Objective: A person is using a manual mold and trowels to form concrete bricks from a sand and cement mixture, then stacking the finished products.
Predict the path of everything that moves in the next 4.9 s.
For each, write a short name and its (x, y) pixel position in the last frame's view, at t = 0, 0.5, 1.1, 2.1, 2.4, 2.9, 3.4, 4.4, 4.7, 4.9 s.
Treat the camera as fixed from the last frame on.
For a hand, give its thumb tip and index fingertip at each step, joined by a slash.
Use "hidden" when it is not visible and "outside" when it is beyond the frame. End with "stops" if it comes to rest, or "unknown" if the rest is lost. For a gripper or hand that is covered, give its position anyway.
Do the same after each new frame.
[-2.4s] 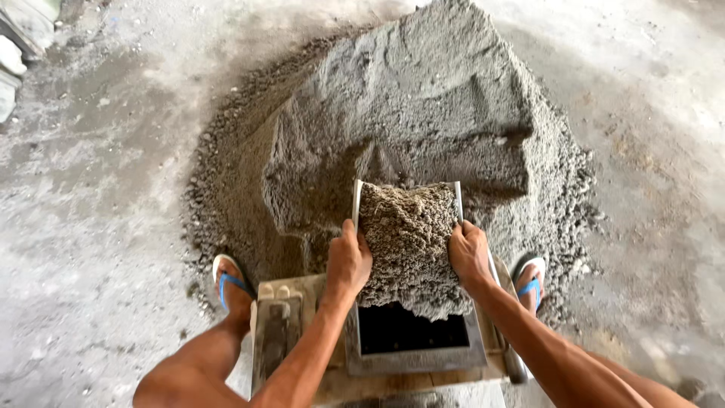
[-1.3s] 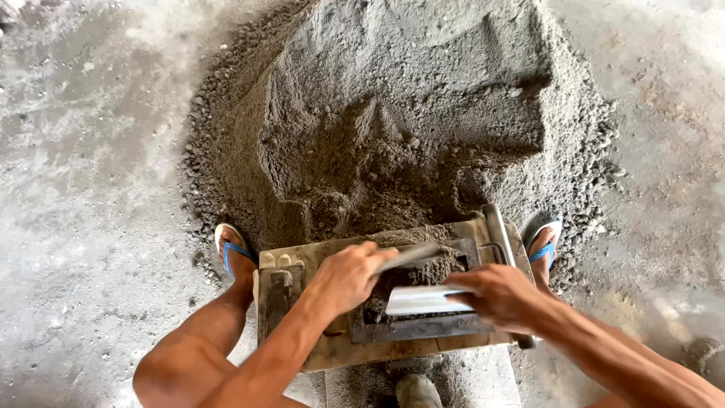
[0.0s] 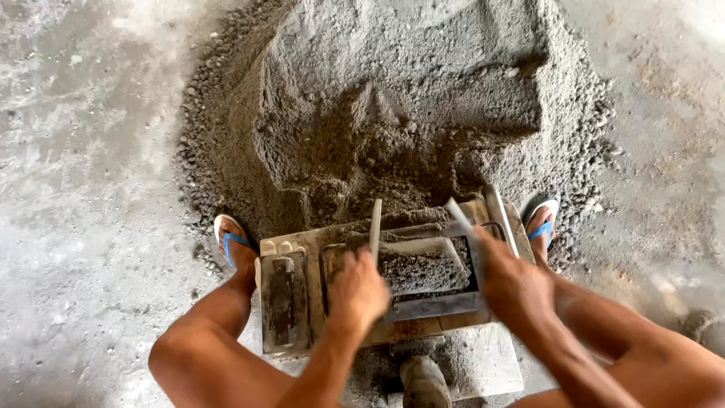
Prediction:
narrow metal scraper plate: (376, 232) (426, 242) (378, 243) (313, 272) (345, 165) (380, 180) stops
narrow metal scraper plate: (464, 230) (425, 292) (454, 240) (554, 300) (465, 168) (436, 166) stops
light wooden tamper with block handle: hidden hidden hidden hidden hidden hidden hidden outside (120, 403) (293, 282)
left hand: (376, 276)/(369, 253) (382, 259)/(411, 237) (399, 291)/(375, 266) (311, 288)/(308, 296) (342, 172)/(335, 173) (334, 238)/(334, 251) (271, 245)/(266, 255) outside (117, 388)/(113, 376) (305, 278)/(289, 259)
right hand: (484, 262)/(476, 235) (469, 284)/(456, 277) (479, 275)/(472, 254) (559, 303)/(569, 301) (469, 181)/(483, 181) (495, 220)/(492, 223) (452, 224)/(447, 219) outside (373, 259)/(375, 229) (511, 226)/(520, 211)

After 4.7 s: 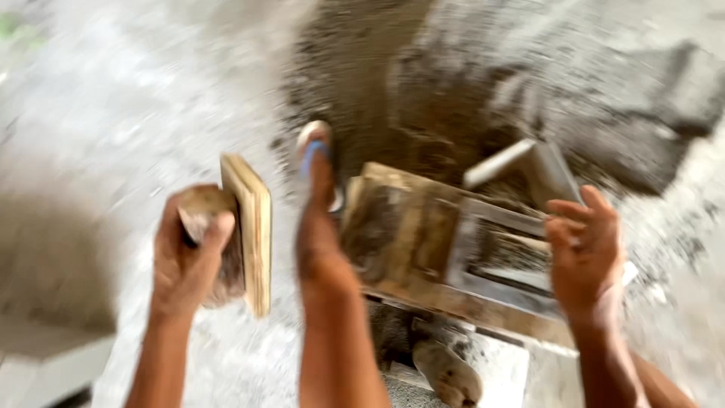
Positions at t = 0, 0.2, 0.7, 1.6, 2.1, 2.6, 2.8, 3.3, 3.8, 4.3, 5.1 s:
steel pipe: (609, 291) (609, 291) (606, 298) (613, 344) (613, 320) (571, 319) (613, 314) (578, 347) (633, 352) (605, 276) (605, 276)
light wooden tamper with block handle: (232, 236) (528, 205) (615, 258) (577, 264) (547, 257) (552, 254) (543, 257) (551, 260) (576, 262) (571, 255) (358, 224)
left hand: (239, 220)/(231, 207) (501, 210)/(479, 184) (627, 301)/(580, 252) (514, 286)/(526, 213) (487, 279)/(503, 219) (481, 278)/(499, 219) (483, 282)/(498, 222) (483, 285)/(501, 225) (541, 294)/(541, 230) (539, 283)/(551, 253) (373, 236)/(366, 184)
right hand: (549, 227)/(569, 201) (644, 269)/(656, 260) (605, 281)/(610, 286) (626, 283)/(598, 311) (606, 279)/(588, 307) (579, 282)/(581, 295) (605, 282)/(585, 303) (573, 284)/(555, 317) (629, 296)/(604, 325) (599, 295)/(581, 256) (413, 206)/(382, 181)

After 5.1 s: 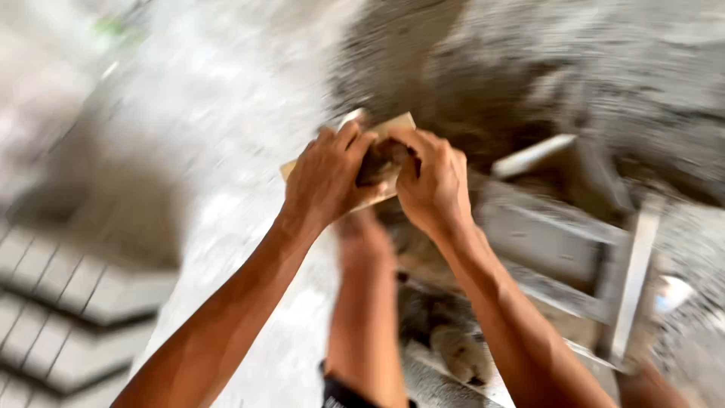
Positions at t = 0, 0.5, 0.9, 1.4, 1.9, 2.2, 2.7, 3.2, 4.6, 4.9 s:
light wooden tamper with block handle: (357, 165) (265, 315) (230, 309) hidden hidden hidden hidden hidden hidden hidden
wide flat metal trowel plate: hidden hidden hidden hidden outside outside outside outside (529, 252) (586, 281)
left hand: (382, 198)/(379, 150) (299, 314)/(284, 297) (293, 223)/(283, 207) (562, 287)/(540, 238) outside outside outside outside (480, 204)/(488, 178) (524, 227)/(531, 204)
right hand: (415, 167)/(390, 143) (298, 307)/(286, 296) (418, 245)/(417, 225) (590, 288)/(577, 256) outside outside outside outside (560, 255)/(585, 236) (596, 274)/(642, 267)

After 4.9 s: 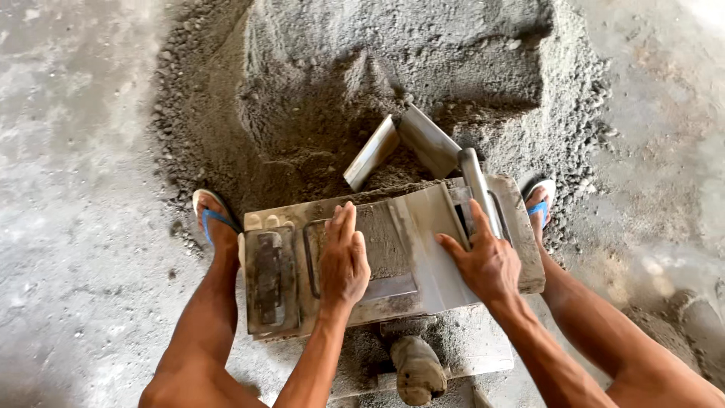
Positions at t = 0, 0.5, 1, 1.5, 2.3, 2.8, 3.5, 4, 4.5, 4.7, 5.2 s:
wide flat metal trowel plate: (436, 247) (494, 212) (479, 197) (419, 226) (497, 217) (499, 205) (456, 231) (496, 237) outside outside outside
left hand: (356, 236)/(354, 208) (368, 235)/(362, 206) (363, 233)/(361, 205) (261, 256)/(266, 218) (364, 235)/(360, 206) (361, 236)/(355, 206) (295, 255)/(295, 218) (377, 248)/(381, 211) outside outside outside
right hand: (437, 239)/(470, 207) (492, 205)/(510, 196) (456, 226)/(472, 218) (391, 237)/(415, 230) (497, 212)/(520, 190) (496, 205)/(507, 193) (433, 236)/(459, 231) (495, 236)/(529, 219) outside outside outside

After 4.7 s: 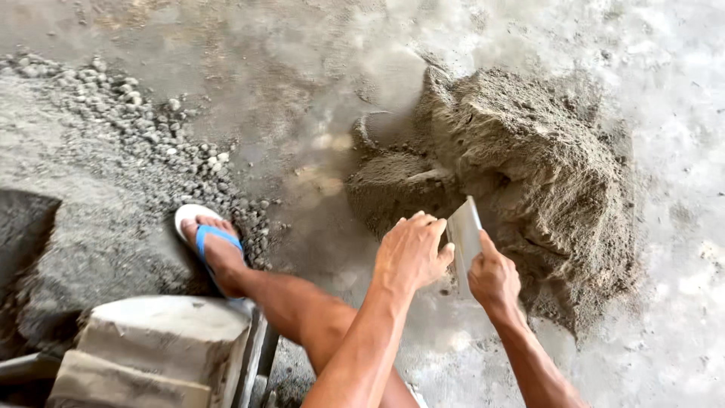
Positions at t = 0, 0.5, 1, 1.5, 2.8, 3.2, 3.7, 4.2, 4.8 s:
wide flat metal trowel plate: (464, 240) (465, 225) stops
left hand: (448, 249)/(443, 224) (357, 258)/(357, 259) outside outside outside outside outside outside outside
right hand: (478, 251)/(479, 221) (386, 223)/(385, 217) outside outside outside/(127, 407) outside outside outside outside

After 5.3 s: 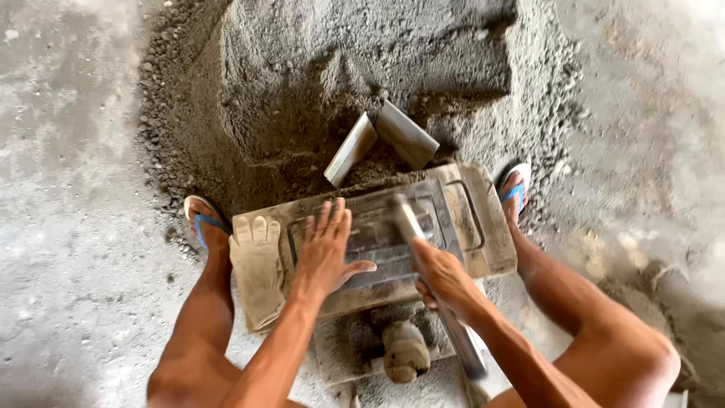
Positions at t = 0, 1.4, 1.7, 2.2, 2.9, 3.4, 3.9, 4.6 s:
rectangular steel brick mold with handles: (383, 236) (372, 207) (397, 323) (416, 374) (400, 328) stops
steel pipe: (439, 286) (483, 211) stops
dark press plate with block handle: (383, 231) (372, 205) (398, 328) (421, 389) (422, 373) (427, 376) (342, 313) (246, 290)
left hand: (374, 260)/(342, 206) (291, 176)/(285, 193) (329, 260)/(317, 279) (322, 343)/(325, 365) (345, 331)/(348, 346) (451, 405)/(430, 362) (355, 329)/(330, 311) (283, 296)/(286, 303)
right hand: (421, 241)/(417, 272) (442, 168)/(440, 167) (484, 304)/(451, 314) (494, 317)/(485, 331) (498, 315)/(486, 312) (492, 383)/(481, 352) (364, 299)/(349, 289) (361, 263)/(356, 251)

